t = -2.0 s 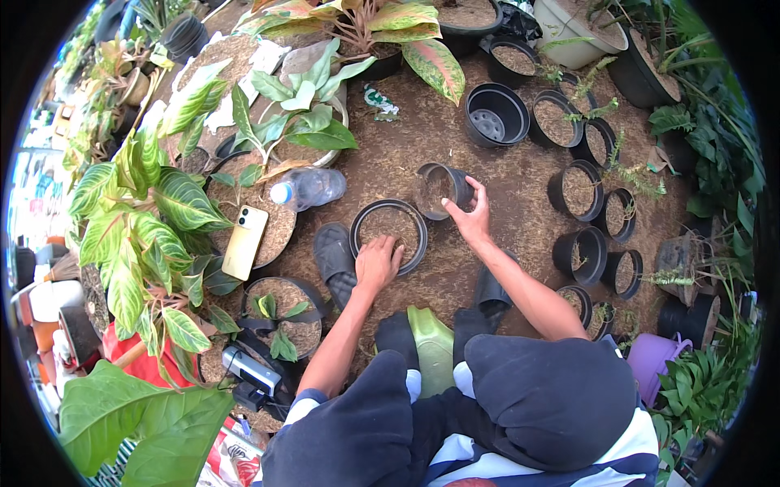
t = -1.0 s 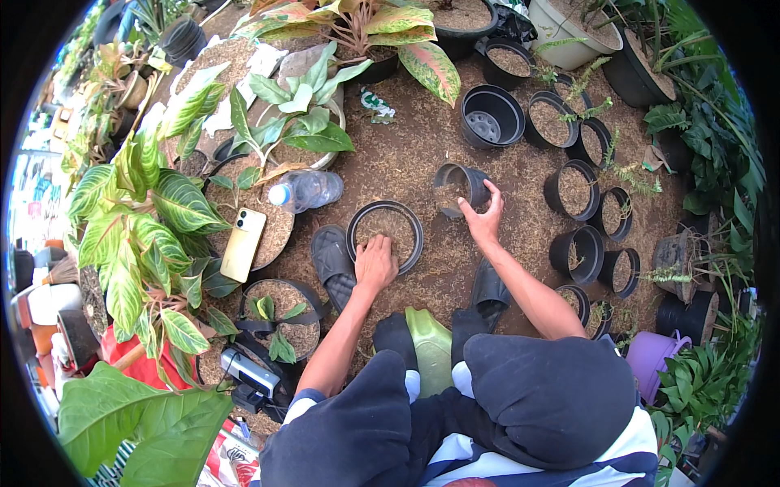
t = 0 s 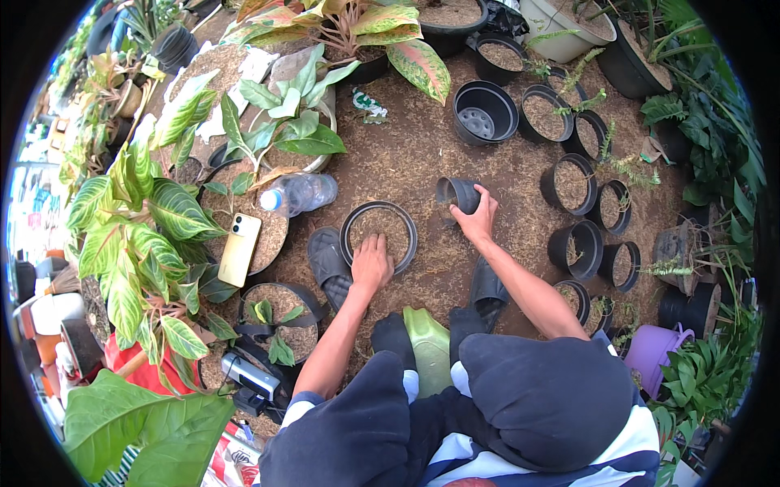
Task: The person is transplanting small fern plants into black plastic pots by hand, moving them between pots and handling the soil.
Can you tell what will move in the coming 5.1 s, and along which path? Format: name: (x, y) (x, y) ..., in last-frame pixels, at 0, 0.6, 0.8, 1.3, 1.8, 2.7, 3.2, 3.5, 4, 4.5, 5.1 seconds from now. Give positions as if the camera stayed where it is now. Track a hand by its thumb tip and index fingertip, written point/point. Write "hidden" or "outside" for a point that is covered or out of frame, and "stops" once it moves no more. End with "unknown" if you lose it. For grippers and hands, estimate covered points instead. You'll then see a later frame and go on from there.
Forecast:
small dark plastic pot: (458, 196) (418, 185) (420, 197) (434, 201) (412, 198) (473, 197) (472, 206) (470, 206) (460, 199) stops
left hand: (388, 255)/(383, 236) (386, 252)/(383, 238) (387, 252)/(384, 235) (388, 251)/(386, 244) (378, 253)/(379, 244) (408, 256)/(386, 244) (405, 255)/(385, 239) (401, 251)/(385, 247) (383, 251)/(384, 233) (406, 230)/(406, 226) (514, 265)/(516, 256)
right hand: (454, 207)/(479, 184) (423, 214)/(420, 177) (426, 223)/(423, 186) (436, 210)/(451, 179) (415, 225)/(428, 185) (472, 204)/(499, 186) (469, 217)/(492, 191) (467, 216)/(493, 191) (481, 199)/(481, 201) (481, 222)/(484, 217) (563, 279)/(568, 276)

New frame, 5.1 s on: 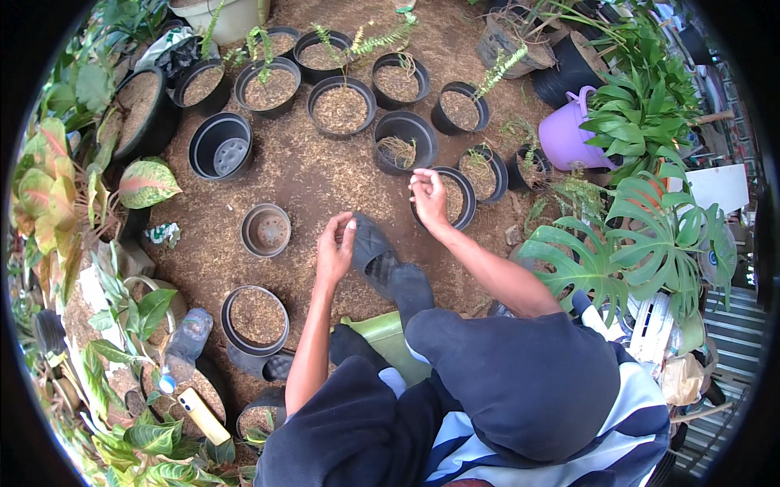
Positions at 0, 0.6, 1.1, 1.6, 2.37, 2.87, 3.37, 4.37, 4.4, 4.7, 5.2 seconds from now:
black plastic pot with drainage holes: (403, 142) (403, 142) (403, 142) (403, 142) (322, 207) (313, 225) (323, 224) stops
small fern sprig with roots: (396, 151) (396, 151) (396, 151) (396, 151) (317, 209) (319, 217) (319, 216) (330, 207) stops
left hand: (353, 224)/(350, 214) (356, 220)/(354, 209) (353, 222)/(351, 211) (341, 225)/(339, 215) (318, 227)/(313, 215) (322, 236)/(312, 226) (325, 233)/(321, 230) (336, 220)/(328, 209) (336, 219)/(328, 209) (334, 219)/(328, 207) (334, 215)/(325, 197)
right hand: (412, 180)/(414, 172) (460, 178)/(465, 172) (494, 189)/(499, 185) (393, 179)/(395, 153) (342, 256)/(341, 254) (341, 265)/(338, 256) (336, 239)/(330, 228) (338, 216)/(337, 205) (339, 215)/(338, 206) (341, 209)/(341, 208) (339, 219)/(345, 215)

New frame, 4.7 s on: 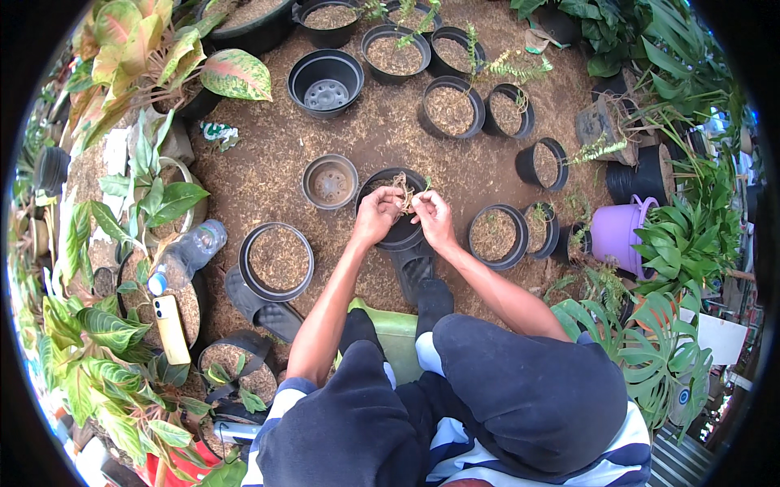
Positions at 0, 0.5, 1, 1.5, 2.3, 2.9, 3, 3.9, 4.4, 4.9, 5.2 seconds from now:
black plastic pot with drainage holes: (394, 207) (394, 207) (394, 207) (394, 207) (394, 207) (394, 207) (394, 207) (394, 207) (394, 207) (401, 192) (434, 176)
small fern sprig with roots: (406, 196) (407, 197) (390, 209) (377, 207) (367, 205) (370, 199) (371, 200) (369, 216) (363, 216) (374, 203) (397, 180)
left hand: (402, 207)/(400, 193) (406, 203)/(404, 183) (382, 202)/(380, 195) (365, 215)/(362, 209) (353, 207)/(350, 202) (358, 208)/(353, 204) (359, 210)/(352, 208) (365, 222)/(361, 218) (358, 221)/(355, 218) (366, 208)/(363, 206) (393, 185)/(388, 185)
right hand: (413, 201)/(413, 200) (407, 208)/(413, 208) (390, 219)/(397, 198) (396, 233)/(396, 213) (391, 229)/(391, 224) (390, 217)/(386, 203) (390, 218)/(387, 201) (388, 207)/(384, 201) (402, 193)/(402, 180) (433, 187)/(441, 193) (463, 174)/(471, 183)

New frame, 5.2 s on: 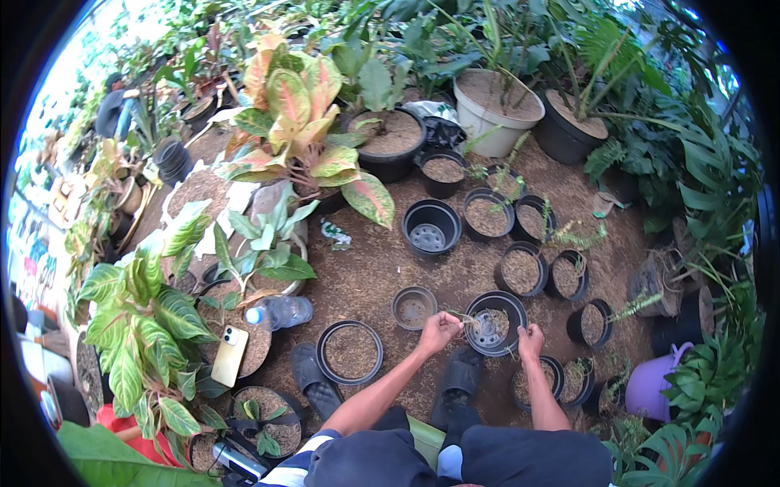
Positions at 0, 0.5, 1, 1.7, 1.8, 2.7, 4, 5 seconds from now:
black plastic pot with drainage holes: (496, 324) (510, 329) (548, 325) stops
small fern sprig with roots: (467, 320) (498, 328) (513, 321) (471, 314) (453, 312) (429, 322) (352, 348) (352, 344)
left hand: (462, 324)/(458, 323) (492, 334)/(488, 333) (492, 329)/(493, 324) (464, 322)/(460, 320) (447, 321)/(443, 318) (426, 335)/(424, 328) (358, 354)/(352, 348) (351, 349)/(350, 342)
right hand: (520, 326)/(525, 335) (534, 329)/(536, 336) (565, 333)/(563, 343) (488, 315)/(483, 310) (468, 318)/(466, 307) (442, 330)/(439, 328) (370, 347)/(363, 339) (363, 347)/(365, 343)

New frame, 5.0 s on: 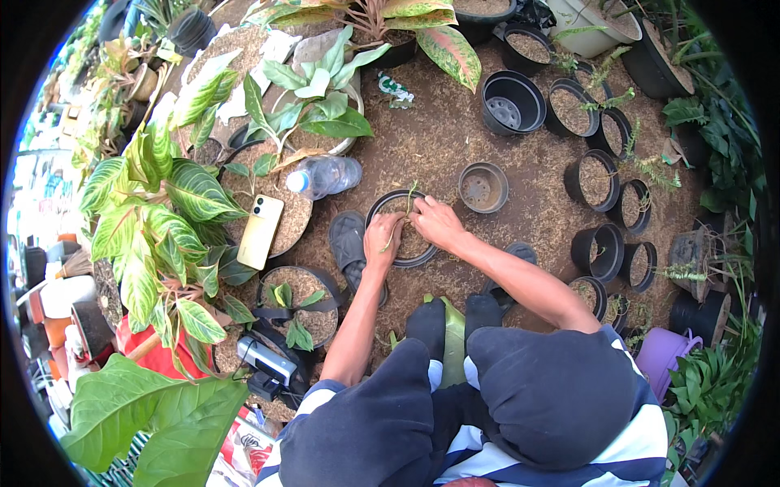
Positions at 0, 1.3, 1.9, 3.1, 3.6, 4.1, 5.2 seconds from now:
small dark plastic pot: (483, 187) (483, 187) (483, 187) (483, 187) (473, 188) (464, 171) (440, 183)
right hand: (415, 222)/(417, 218) (414, 221)/(412, 217) (416, 219)/(415, 219) (465, 177)/(472, 166) (484, 187)/(488, 178) (468, 175)/(484, 151) (443, 206)/(450, 170)

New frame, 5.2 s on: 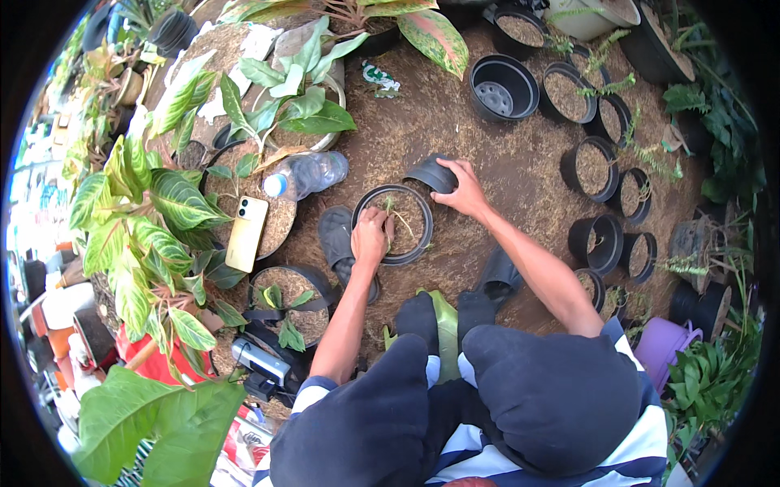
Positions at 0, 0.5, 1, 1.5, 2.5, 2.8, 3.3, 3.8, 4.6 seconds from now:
small dark plastic pot: (431, 174) (459, 183) (432, 198) (443, 195) (462, 215) (458, 207) (465, 189) (458, 188) (414, 205)
small fern sprig with roots: (395, 215) (392, 215) (386, 208) (386, 208) (387, 212) (387, 212) (390, 207) (385, 200) (385, 200)
left hand: (391, 218)/(387, 217) (393, 215)/(390, 214) (393, 213)/(390, 217) (396, 215)/(392, 215) (398, 217)/(393, 215) (398, 217)/(394, 216) (397, 216)/(393, 210) (391, 219)/(387, 204) (375, 213)/(373, 209)
right hand: (435, 198)/(441, 160) (465, 191)/(486, 161) (431, 221)/(450, 176) (450, 201)/(473, 168) (451, 227)/(483, 197) (449, 220)/(479, 194) (467, 200)/(495, 176) (461, 199)/(490, 172) (420, 238)/(433, 185)

